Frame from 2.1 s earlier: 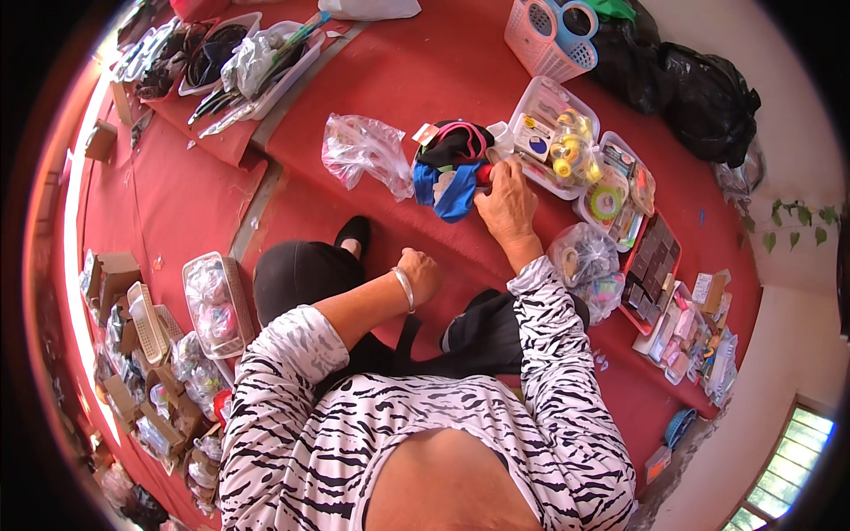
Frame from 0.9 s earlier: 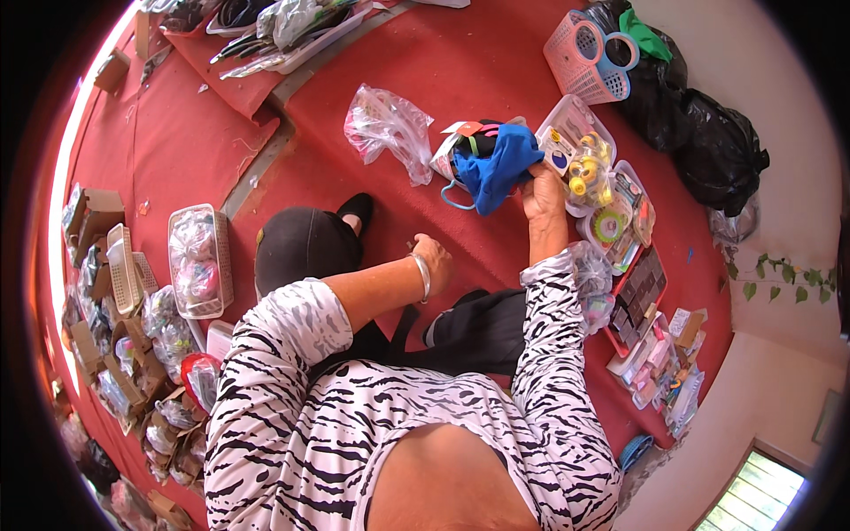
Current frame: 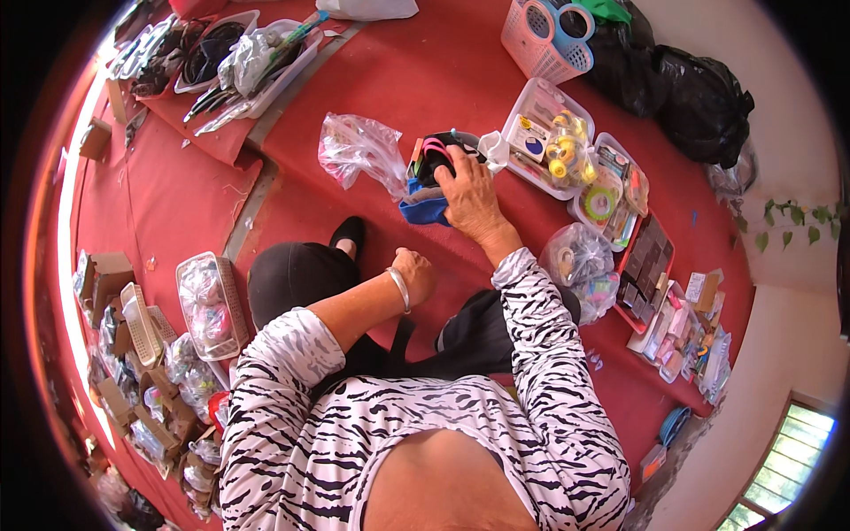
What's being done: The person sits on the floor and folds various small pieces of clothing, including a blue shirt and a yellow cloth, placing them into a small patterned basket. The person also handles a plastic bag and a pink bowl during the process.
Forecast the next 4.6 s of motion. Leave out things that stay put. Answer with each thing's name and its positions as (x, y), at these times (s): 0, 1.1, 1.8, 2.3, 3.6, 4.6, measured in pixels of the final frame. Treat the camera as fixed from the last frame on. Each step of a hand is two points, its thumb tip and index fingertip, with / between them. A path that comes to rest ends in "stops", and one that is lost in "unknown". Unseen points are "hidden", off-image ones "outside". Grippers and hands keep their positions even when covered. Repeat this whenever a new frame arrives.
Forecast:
floral paper gift bag: (436, 173) (443, 164) (473, 141) (474, 165) (450, 179) (447, 185)
blue monkey-print garment: (425, 206) (466, 152) (560, 161) (566, 167) (555, 181) (599, 197)
bundle of yellow, teal and black clothes: (438, 157) (459, 121) (540, 126) (551, 131) (526, 122) (581, 150)
red garment: hidden (482, 186) hidden hidden (505, 229) (462, 245)
left hand: (412, 297)/(416, 282) (413, 289)/(415, 280) (407, 149)/(385, 137) (424, 148)/(435, 146) (409, 147)/(436, 143) (390, 146)/(419, 140)
right hand: (450, 186)/(444, 173) (480, 148)/(482, 126) (582, 143)/(566, 124) (569, 165)/(566, 134) (552, 212)/(564, 195) (581, 221)/(594, 205)

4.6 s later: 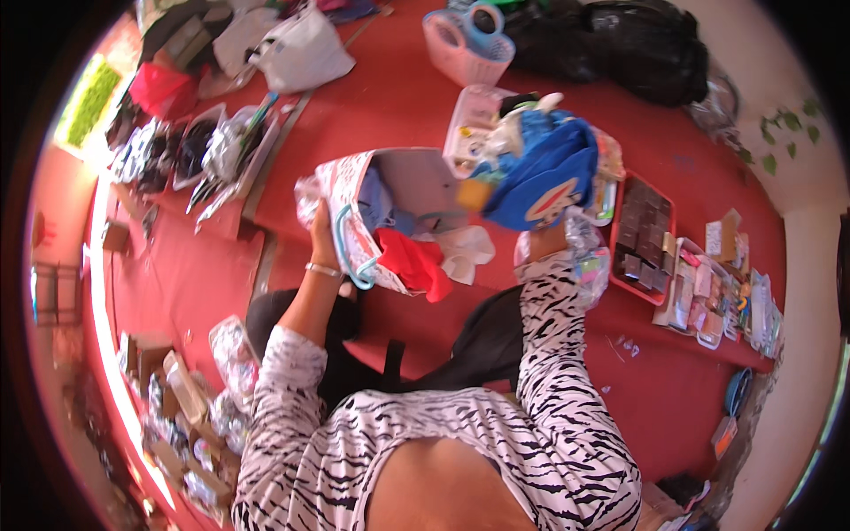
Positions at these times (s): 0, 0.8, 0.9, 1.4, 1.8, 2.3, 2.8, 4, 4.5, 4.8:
floral paper gift bag: (385, 212) (378, 222) (380, 222) (371, 211) (367, 196) (372, 195) (389, 221) (426, 238) (407, 229) (375, 228)
blue monkey-print garment: (545, 175) (555, 168) (556, 170) (604, 167) (631, 189) (578, 195) (578, 184) stops
bundle of yellow, teal and black clothes: (511, 137) (507, 142) (507, 142) (566, 139) (594, 163) (611, 185) (596, 203) stops
red garment: (413, 262) (370, 308) (371, 308) (376, 266) (373, 246) (378, 248) (394, 278) (473, 285) (482, 273) (457, 287)
white garment: (465, 251) (445, 300) (447, 300) (445, 255) (443, 235) (450, 240) (461, 271) hidden hidden hidden
bunch of lavender and blue clothes: (379, 203) (357, 226) (358, 225) (347, 200) (345, 185) (351, 186) (367, 209) hidden (480, 195) (470, 201)
left hand: (322, 195)/(350, 182) (319, 203)/(345, 189) (318, 201)/(345, 188) (309, 201)/(336, 187) (309, 200)/(337, 188) (317, 196)/(345, 184) (322, 196)/(355, 182) (380, 204)/(393, 218) (347, 194)/(375, 195) (328, 198)/(361, 187)
right hand: (535, 206)/(541, 185) (543, 206)/(550, 184) (546, 207)/(555, 183) (600, 176)/(607, 163) (628, 188)/(636, 182) (606, 195)/(625, 195) (596, 187)/(612, 165) (446, 252)/(440, 237) (449, 213)/(464, 181) (483, 189)/(488, 176)

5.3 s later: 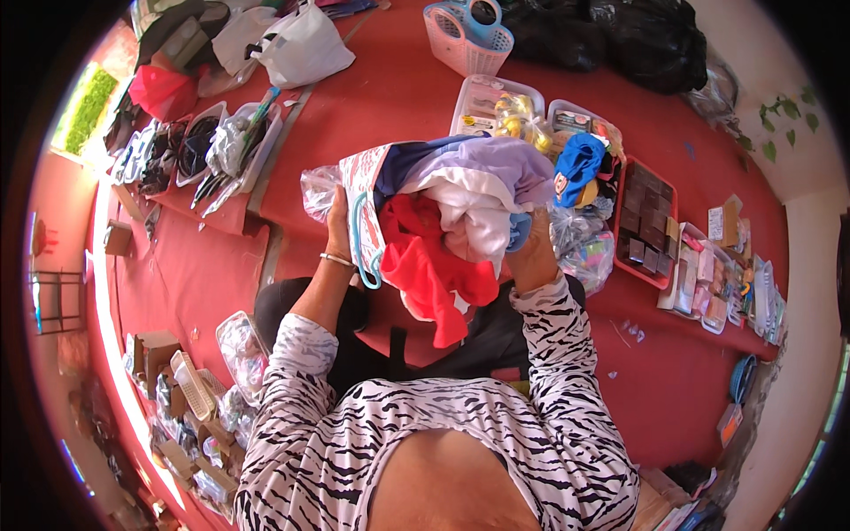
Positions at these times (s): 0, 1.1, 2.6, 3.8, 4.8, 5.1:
floral paper gift bag: (365, 210) (339, 212) (364, 197) (364, 187) (388, 201) (385, 198)
red garment: (430, 265) (395, 292) (379, 210) (391, 164) (379, 240) (376, 226)
white garment: (474, 216) (460, 256) hidden (462, 224) (434, 269) (445, 247)
bunch of lavender and blue clothes: (478, 169) (465, 189) (410, 144) (382, 139) (381, 164) (378, 170)
right hand: (533, 193)/(513, 185) (508, 191)/(492, 185) (402, 203)/(411, 177) (452, 105)/(451, 86) (395, 214)/(384, 209) (463, 179)/(467, 149)

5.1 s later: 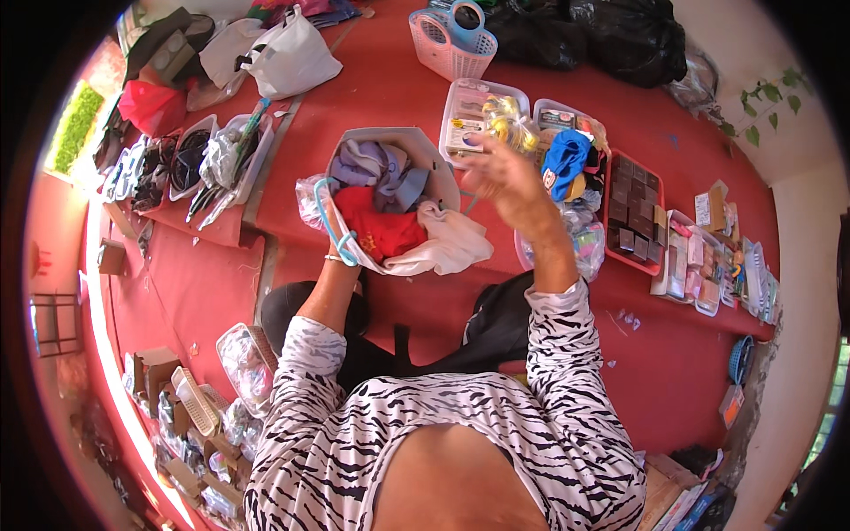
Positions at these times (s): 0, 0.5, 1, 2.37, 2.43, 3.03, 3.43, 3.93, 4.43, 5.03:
floral paper gift bag: (385, 199) (427, 196) (435, 204) (430, 224) stops
blue monkey-print garment: (564, 162) (564, 162) (564, 162) (556, 136) (547, 133) (393, 183) (389, 191) (377, 186) (394, 173) (416, 162)
red garment: (379, 226) (424, 202) (435, 217) stops
white garment: (445, 243) (474, 226) (466, 227) stops
bunch of lavender and blue clothes: (376, 173) (425, 178) (435, 191) (435, 191) (435, 191) (435, 191) (435, 191) (435, 191) hidden hidden
left hand: (335, 185)/(373, 166) (382, 195)/(400, 192) (414, 214)/(389, 202) (427, 194)/(439, 205) (422, 191)/(441, 209) (377, 181)/(394, 169) (380, 180)/(392, 163) (376, 172)/(375, 160) (362, 169)/(367, 157) (332, 169)/(344, 151)
right hand: (462, 175)/(463, 148) (459, 193)/(457, 193) (515, 144)/(532, 143) (596, 132)/(597, 124) (563, 127)/(561, 121) (413, 172)/(420, 173) (410, 166)/(407, 158) (459, 168)/(457, 163) (437, 164)/(431, 156) (519, 127)/(515, 119)

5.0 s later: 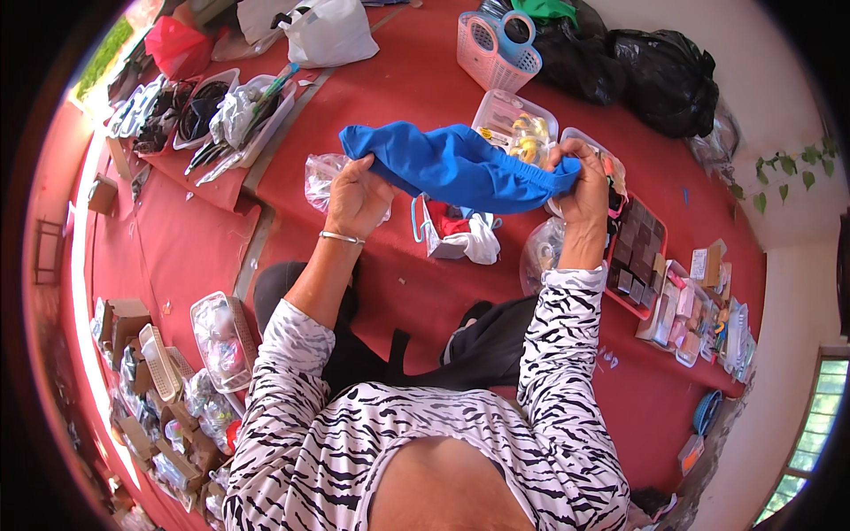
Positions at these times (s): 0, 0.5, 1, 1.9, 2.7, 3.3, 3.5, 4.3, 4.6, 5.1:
blue monkey-print garment: (458, 167) (409, 197) (408, 183) (457, 238) (460, 222) (465, 221) (469, 223) (452, 184) (456, 175) (450, 198)
left hand: (365, 152)/(382, 136) (332, 149)/(346, 137) (336, 139)/(353, 126) (405, 289)/(420, 285) (436, 236)/(424, 239) (435, 242)/(427, 238) (442, 237)/(446, 229) (415, 186)/(414, 162) (405, 168)/(390, 166) (413, 182)/(412, 174)
right hand: (566, 158)/(564, 149) (473, 244)/(449, 188) (452, 161)/(443, 154) (519, 268)/(500, 262) (509, 236)/(514, 235) (506, 233)/(507, 229) (515, 224)/(514, 215) (507, 183)/(511, 159) (519, 152)/(528, 144) (504, 151)/(510, 152)

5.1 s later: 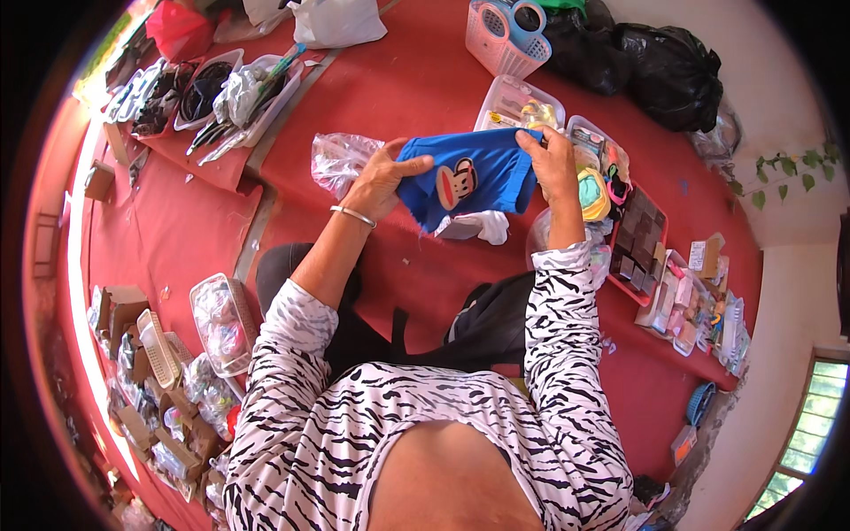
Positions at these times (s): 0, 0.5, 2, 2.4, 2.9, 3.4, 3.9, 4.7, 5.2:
floral paper gift bag: (458, 227) (458, 227) (458, 227) (458, 227) (458, 227) (471, 193) (491, 188) (518, 193) (523, 190)
blue monkey-print garment: (465, 177) (467, 180) (482, 216) (463, 196) (552, 134) (475, 164) (463, 179) (479, 179) (479, 179)
bundle of yellow, teal and black clothes: (595, 191) (595, 191) (595, 191) (595, 191) (595, 191) (595, 191) (595, 191) (623, 188) (597, 189)
left hand: (431, 158)/(427, 151) (439, 170)/(447, 177) (479, 203)/(467, 163) (464, 195)/(460, 195) (415, 154)/(404, 138) (438, 224)/(439, 207) (442, 226)/(445, 206) (441, 215)/(456, 168) (446, 203)/(458, 151)
right hand: (519, 133)/(523, 134) (490, 134)/(500, 130) (460, 165)/(473, 175) (459, 185)/(449, 166) (544, 129)/(561, 126) (452, 184)/(453, 177) (451, 185)/(446, 179) (589, 175)/(601, 176) (607, 201)/(613, 191)

